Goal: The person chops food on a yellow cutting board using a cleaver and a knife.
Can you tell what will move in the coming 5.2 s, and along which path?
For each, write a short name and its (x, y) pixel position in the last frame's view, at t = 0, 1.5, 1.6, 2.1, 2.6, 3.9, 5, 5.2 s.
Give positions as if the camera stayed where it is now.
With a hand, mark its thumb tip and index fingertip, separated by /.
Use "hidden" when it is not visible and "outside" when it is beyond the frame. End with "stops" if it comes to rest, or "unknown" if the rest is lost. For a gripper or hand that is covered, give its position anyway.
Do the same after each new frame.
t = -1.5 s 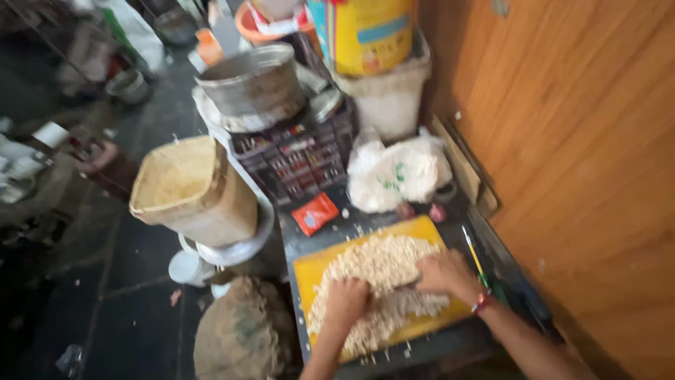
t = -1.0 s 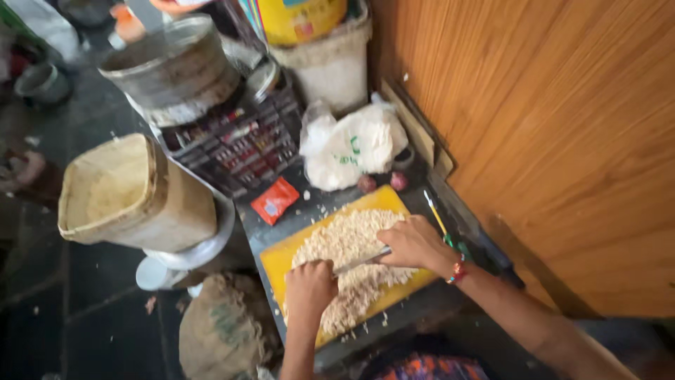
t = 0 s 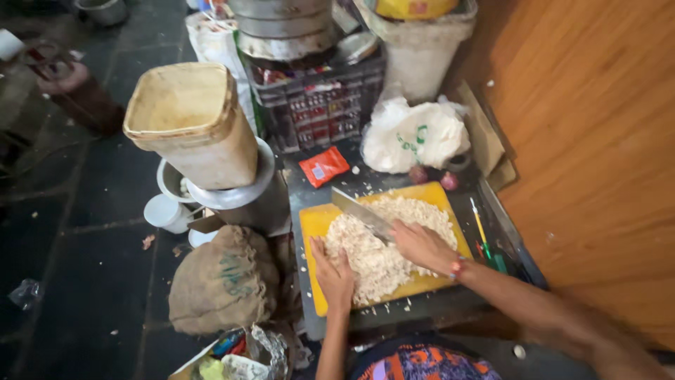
steel cleaver: (361, 212) (352, 192) (347, 223) (350, 225) (371, 221) (418, 200) (412, 227) (427, 217)
left hand: (342, 251)/(310, 237) (321, 260)/(294, 247) (325, 257)/(299, 243) (330, 255)/(304, 244) (332, 253)/(309, 241) (337, 240)/(317, 231) (344, 227)/(327, 211) (336, 232)/(324, 214)
right hand: (392, 233)/(397, 227) (388, 235)/(393, 236) (374, 247)/(382, 244) (377, 247)/(385, 245) (402, 247)/(409, 246) (444, 220)/(448, 222) (432, 262)/(438, 266) (450, 252)/(456, 256)

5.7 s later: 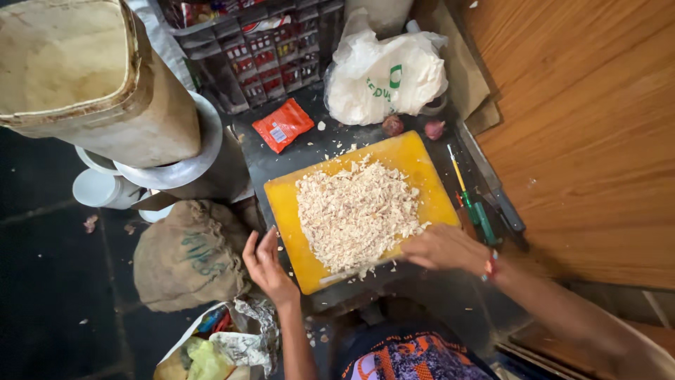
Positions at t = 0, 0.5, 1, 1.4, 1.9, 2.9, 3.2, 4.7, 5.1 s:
steel cleaver: (359, 268) (359, 232) (422, 210) (419, 223) (435, 204) (392, 259) (370, 236) (427, 190) (418, 195)
pile of pale chopped food: (355, 214) (351, 210) (360, 208) (350, 212) (350, 212) (350, 212) (344, 205) (353, 208) (353, 208)
left hand: (262, 251)/(255, 234) (375, 284)/(326, 252) (359, 229)/(336, 202) (374, 281)/(353, 278) (399, 277)/(398, 263) (295, 245)/(283, 230) (277, 248)/(273, 232) (325, 141)/(310, 138) (349, 131)/(335, 139)
right hand: (407, 260)/(412, 252) (409, 232)/(416, 227) (470, 235)/(476, 239) (461, 251)/(460, 246) (470, 236)/(468, 243) (445, 246)/(440, 237) (414, 224)/(418, 221) (444, 232)/(444, 235) (436, 232)/(434, 239)

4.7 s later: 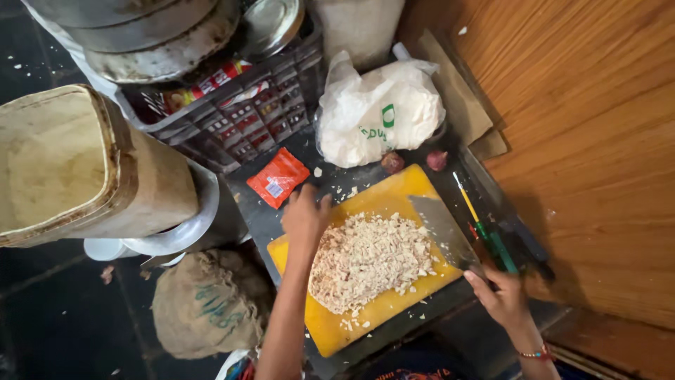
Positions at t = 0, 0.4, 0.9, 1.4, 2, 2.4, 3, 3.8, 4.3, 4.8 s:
steel cleaver: (443, 230) (434, 229) (427, 219) (430, 217) (432, 220) (432, 221) (393, 317) (399, 325) (384, 283) (451, 246)
pile of pale chopped food: (367, 259) (367, 259) (367, 259) (367, 259) (367, 259) (367, 259) (373, 264) (364, 280) (356, 271) (363, 272)
left hand: (328, 196)/(312, 192) (352, 174)/(339, 181) (345, 190)/(335, 183) (348, 206)/(346, 207) (347, 181)/(338, 173) (345, 221)/(346, 217) (328, 252)/(330, 235) (326, 267)/(328, 245) (332, 261)/(335, 244) (316, 298)/(296, 282)
right hand: (466, 278)/(467, 279) (457, 271)/(456, 277) (451, 262)/(452, 269) (451, 262)/(452, 270) (451, 262)/(453, 269) (450, 264)/(454, 273) (452, 309)/(441, 300) (449, 317)/(449, 315) (423, 268)/(430, 255) (488, 293)/(488, 274)

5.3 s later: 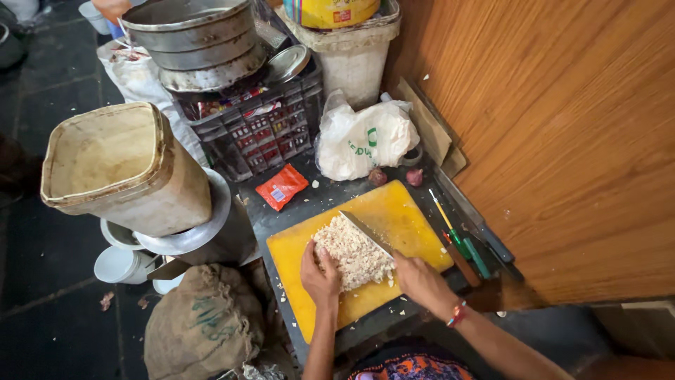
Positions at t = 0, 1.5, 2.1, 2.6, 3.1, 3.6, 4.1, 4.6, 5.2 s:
steel cleaver: (366, 233) (372, 284) (381, 289) (408, 211) (390, 197) (386, 204) (385, 199) (383, 212) (394, 199)
left hand: (323, 249)/(311, 241) (345, 212)/(352, 208) (334, 216)/(348, 214) (330, 265)/(304, 253) (326, 260)/(306, 250) (326, 259)/(307, 248) (326, 264)/(308, 252) stops
right hand: (398, 266)/(397, 254) (411, 265)/(414, 259) (424, 271)/(419, 270) (427, 243)/(434, 242) (415, 229)/(421, 223) (409, 235)/(416, 231) (411, 227)/(417, 221) (407, 241)/(415, 239) (419, 232)/(426, 232)

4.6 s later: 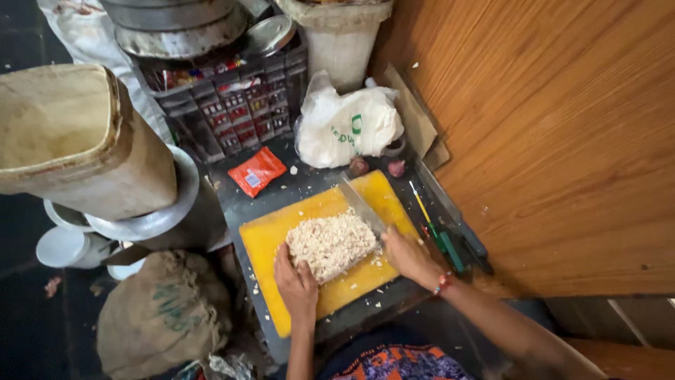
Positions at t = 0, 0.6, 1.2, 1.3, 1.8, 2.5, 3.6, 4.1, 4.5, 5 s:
steel cleaver: (362, 208) (374, 195) (365, 213) (372, 203) (376, 213) (376, 207) (381, 216) (376, 220) (374, 219) (388, 202)
right hand: (385, 238)/(393, 237) (397, 230)/(404, 230) (385, 237)/(391, 238) (396, 236)/(402, 237) (400, 247)/(406, 254) (395, 248)/(403, 250) (403, 254)/(409, 256) (397, 250)/(403, 250) (394, 243)/(400, 243) (407, 239)/(414, 243)

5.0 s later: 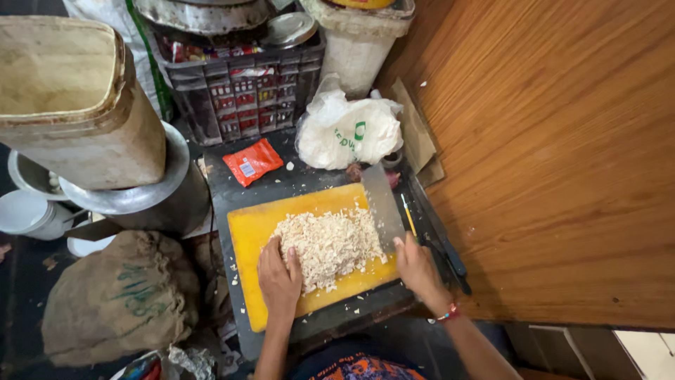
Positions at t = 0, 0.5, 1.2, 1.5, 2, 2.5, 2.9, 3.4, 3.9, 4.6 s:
steel cleaver: (383, 205) (354, 216) (358, 208) (363, 193) (361, 205) (363, 205) (363, 200) (352, 210) (357, 212) (361, 211)
right hand: (397, 243)/(403, 249) (371, 247)/(380, 247) (374, 242)/(379, 244) (380, 233)/(386, 231) (375, 233)/(383, 234) (383, 236)/(389, 236) (382, 233)/(388, 233) (372, 242)/(381, 239) (379, 241)/(386, 240) (380, 245)/(386, 243)

